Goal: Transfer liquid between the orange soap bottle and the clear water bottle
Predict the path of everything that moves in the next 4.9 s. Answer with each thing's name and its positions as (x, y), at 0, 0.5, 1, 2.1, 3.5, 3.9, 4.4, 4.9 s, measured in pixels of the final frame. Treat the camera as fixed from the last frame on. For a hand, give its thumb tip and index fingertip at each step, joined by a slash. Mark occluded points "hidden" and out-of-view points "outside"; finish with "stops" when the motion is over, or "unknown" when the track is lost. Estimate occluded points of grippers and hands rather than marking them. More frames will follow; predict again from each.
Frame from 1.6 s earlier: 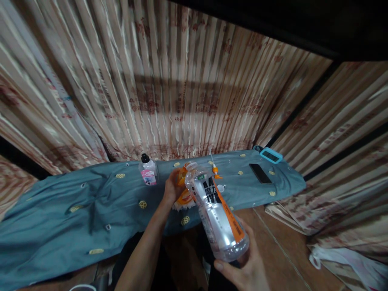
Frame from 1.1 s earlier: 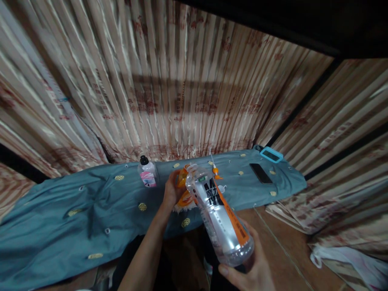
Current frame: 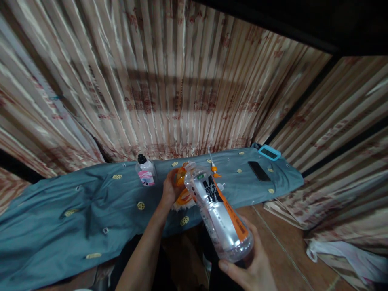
right hand: (220, 256)/(236, 218) (219, 258)/(235, 219) (220, 259)/(235, 218) (219, 257)/(234, 217) (219, 259)/(231, 219) (225, 251)/(230, 217) (231, 248)/(234, 216) (231, 253)/(236, 218)

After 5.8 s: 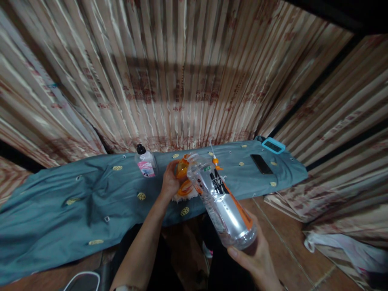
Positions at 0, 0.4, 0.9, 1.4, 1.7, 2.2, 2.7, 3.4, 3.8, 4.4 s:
right hand: (228, 243)/(237, 210) (228, 244)/(237, 209) (228, 244)/(238, 209) (228, 243)/(238, 209) (228, 243)/(238, 209) (227, 245)/(238, 209) (228, 245)/(241, 207) (229, 243)/(241, 205) stops

